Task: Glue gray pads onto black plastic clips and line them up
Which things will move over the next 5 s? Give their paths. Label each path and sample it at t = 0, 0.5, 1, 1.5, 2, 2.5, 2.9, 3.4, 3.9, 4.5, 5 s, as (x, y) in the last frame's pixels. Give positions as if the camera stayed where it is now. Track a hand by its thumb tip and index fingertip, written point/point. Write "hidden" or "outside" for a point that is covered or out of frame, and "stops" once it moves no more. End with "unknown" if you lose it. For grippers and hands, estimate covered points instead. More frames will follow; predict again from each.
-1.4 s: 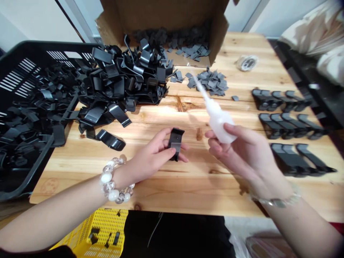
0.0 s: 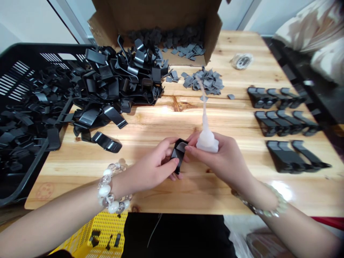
white glue bottle with long nozzle: (207, 140) (203, 144) (202, 146) (205, 139) (207, 139) (214, 134) (214, 135) (211, 137) (206, 140) (209, 137) (209, 135)
black plastic clip: (178, 154) (179, 155) (179, 155) (180, 156) (180, 156) (178, 160) (177, 162) (179, 166) (182, 171) (181, 172) (180, 160)
small gray pad: (182, 146) (181, 147) (181, 147) (182, 147) (182, 146) (182, 149) (182, 150) (180, 155) (179, 158) (179, 159) hidden
left hand: (180, 159)/(181, 142) (181, 161)/(183, 143) (183, 161)/(182, 142) (182, 162)/(186, 144) (183, 161)/(186, 143) (182, 149)/(189, 163) (182, 149)/(190, 165) (182, 153)/(193, 162) (186, 157)/(195, 156) (185, 156)/(190, 159) (183, 152)/(187, 150)

